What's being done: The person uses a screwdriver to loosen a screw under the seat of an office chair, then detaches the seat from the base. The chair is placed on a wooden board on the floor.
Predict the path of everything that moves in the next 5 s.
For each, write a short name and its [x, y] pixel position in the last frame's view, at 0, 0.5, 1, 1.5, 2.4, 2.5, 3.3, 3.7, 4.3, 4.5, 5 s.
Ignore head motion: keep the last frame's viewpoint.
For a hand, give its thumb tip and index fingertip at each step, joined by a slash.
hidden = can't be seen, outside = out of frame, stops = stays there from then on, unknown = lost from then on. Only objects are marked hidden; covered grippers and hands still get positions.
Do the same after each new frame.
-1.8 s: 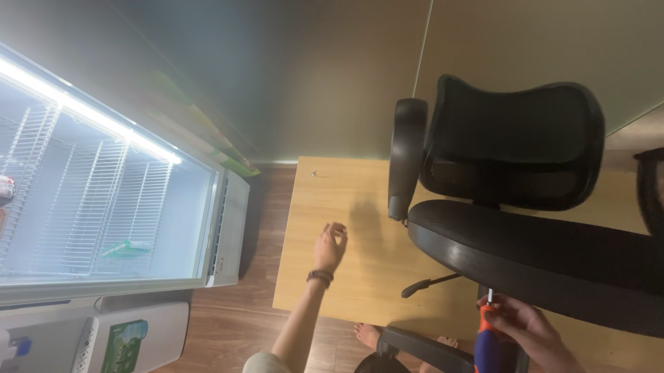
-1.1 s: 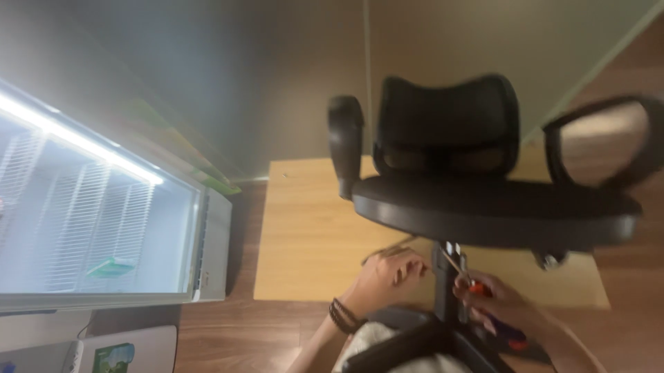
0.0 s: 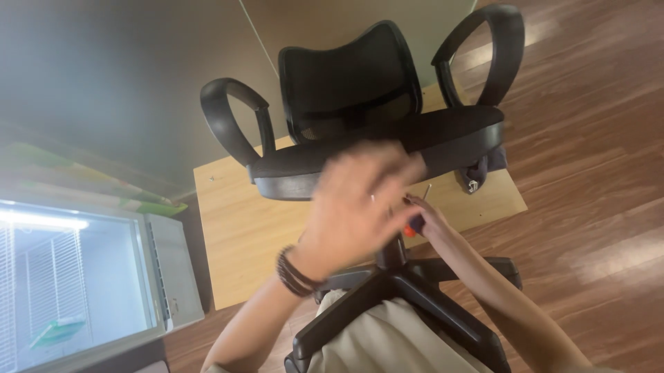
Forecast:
orange and blue screwdriver: [418, 216] [412, 199] [413, 197] [412, 193] [414, 199] [413, 199] [407, 202] [408, 197] [415, 199] stops
black office chair: [379, 157] [392, 158] [400, 154] [405, 161] stops
left hand: [419, 210]/[417, 161] [397, 189]/[388, 117] [402, 184]/[391, 115] [403, 187]/[393, 120] stops
right hand: [410, 196]/[406, 198] [408, 182]/[405, 183] [404, 180]/[407, 177] [404, 174]/[407, 177] [406, 177]/[409, 176] [406, 178]/[409, 177] [412, 175]/[404, 176] [408, 177]/[402, 173] [413, 178]/[407, 179] stops

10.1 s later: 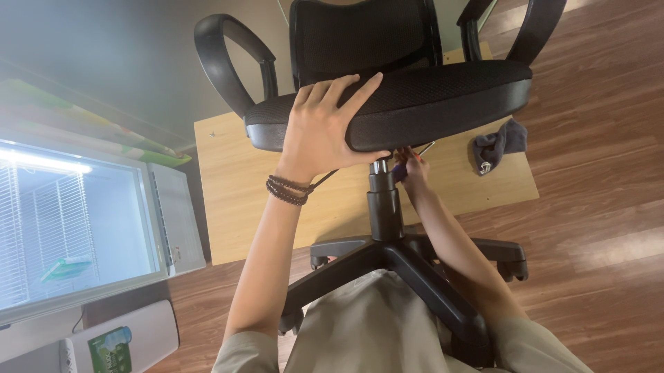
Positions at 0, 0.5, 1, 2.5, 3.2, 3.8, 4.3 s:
orange and blue screwdriver: [407, 166] [410, 166] [410, 167] [400, 164] [402, 166] [423, 189] [418, 181]
right hand: [407, 145]/[403, 146] [409, 147]/[409, 148] [408, 149]/[406, 152] [411, 143]/[402, 141] [410, 141]/[403, 146] [404, 180]/[410, 171] [403, 174]/[411, 163]

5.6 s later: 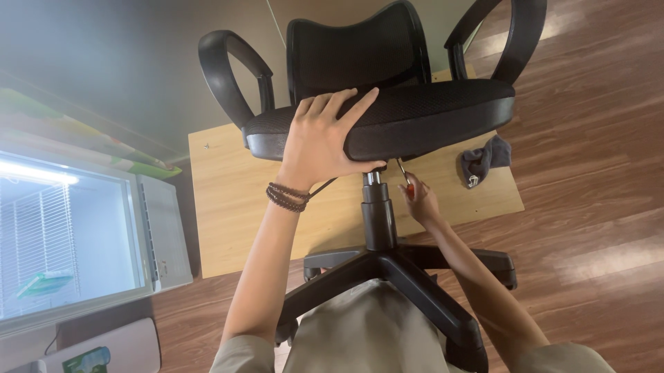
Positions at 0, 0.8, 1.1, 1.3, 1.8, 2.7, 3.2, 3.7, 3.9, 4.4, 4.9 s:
left hand: [380, 163]/[374, 89] [381, 163]/[374, 90] [381, 163]/[374, 90] [381, 163]/[375, 90] [382, 161]/[375, 88] [382, 163]/[375, 91] [383, 166]/[375, 91] [385, 171]/[375, 128] [391, 191]/[389, 170] [415, 215]/[414, 222] [413, 218]/[415, 220]
right hand: [399, 186]/[406, 174] [403, 186]/[409, 174] [400, 188]/[409, 176] [404, 182]/[401, 181] [395, 184]/[397, 184] [401, 181]/[400, 181] [405, 179]/[396, 179] [402, 178]/[393, 177] [398, 179]/[389, 177] [395, 181]/[385, 183] [387, 207]/[407, 199]

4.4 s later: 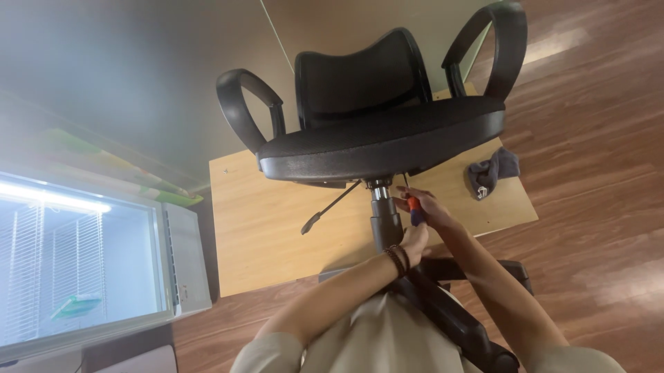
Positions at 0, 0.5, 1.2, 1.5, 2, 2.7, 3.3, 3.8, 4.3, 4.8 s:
left hand: [429, 221]/[428, 228] [427, 224]/[429, 226] [454, 236]/[461, 217] [398, 184]/[387, 140] [390, 167]/[359, 109] [392, 170]/[364, 110] stops
right hand: [408, 187]/[398, 189] [401, 213]/[421, 205] [415, 201]/[418, 202] [407, 201]/[421, 198] [416, 191]/[412, 199] [413, 198]/[421, 197] [411, 201]/[420, 201] [417, 194]/[414, 202] stops

